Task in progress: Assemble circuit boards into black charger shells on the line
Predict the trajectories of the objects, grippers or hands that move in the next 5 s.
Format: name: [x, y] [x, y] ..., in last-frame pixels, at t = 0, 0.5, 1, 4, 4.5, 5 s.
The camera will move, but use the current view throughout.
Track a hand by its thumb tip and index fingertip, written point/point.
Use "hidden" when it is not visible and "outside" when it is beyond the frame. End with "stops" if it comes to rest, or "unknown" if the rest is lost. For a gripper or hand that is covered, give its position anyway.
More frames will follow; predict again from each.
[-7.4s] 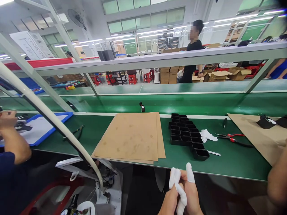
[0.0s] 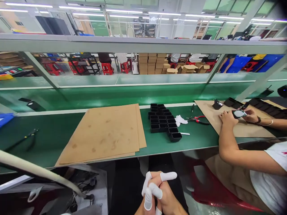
right hand: [146, 181]/[142, 178] [179, 167]/[159, 149] [157, 169]/[156, 148] [130, 142]/[135, 135] [137, 135]/[138, 131] [131, 145]/[134, 139]

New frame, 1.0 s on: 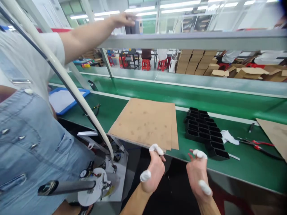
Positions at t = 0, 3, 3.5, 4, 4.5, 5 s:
right hand: [200, 175]/[197, 153] [166, 136]/[171, 132] [175, 132]/[176, 128] [167, 139]/[170, 135] stops

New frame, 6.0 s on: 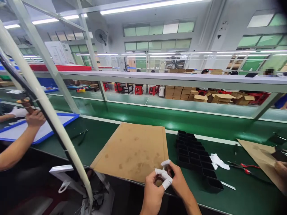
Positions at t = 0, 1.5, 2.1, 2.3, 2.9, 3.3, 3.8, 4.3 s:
left hand: [172, 181]/[168, 178] [163, 169]/[156, 167] [164, 169]/[158, 167] [163, 168]/[159, 168] [165, 172]/[161, 171] [160, 166]/[158, 163] [165, 168]/[165, 162] [167, 169]/[169, 163]
right hand: [161, 173]/[162, 168] [163, 170]/[168, 178] [163, 172]/[160, 169] [163, 173]/[161, 174] [165, 175]/[163, 174] [162, 174]/[162, 177] [164, 173]/[163, 172] [168, 171]/[166, 169]

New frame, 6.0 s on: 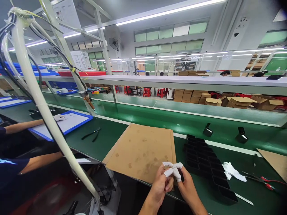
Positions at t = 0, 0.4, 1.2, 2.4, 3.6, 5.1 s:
left hand: [173, 169]/[173, 169] [168, 165]/[168, 164] [166, 165]/[172, 163] [185, 188]/[177, 166] [164, 167]/[167, 165] [169, 172]/[167, 175]
right hand: [174, 172]/[172, 168] [173, 172]/[170, 169] [173, 171]/[171, 169] [177, 174]/[176, 173] [172, 173]/[168, 171] [171, 171]/[173, 175]

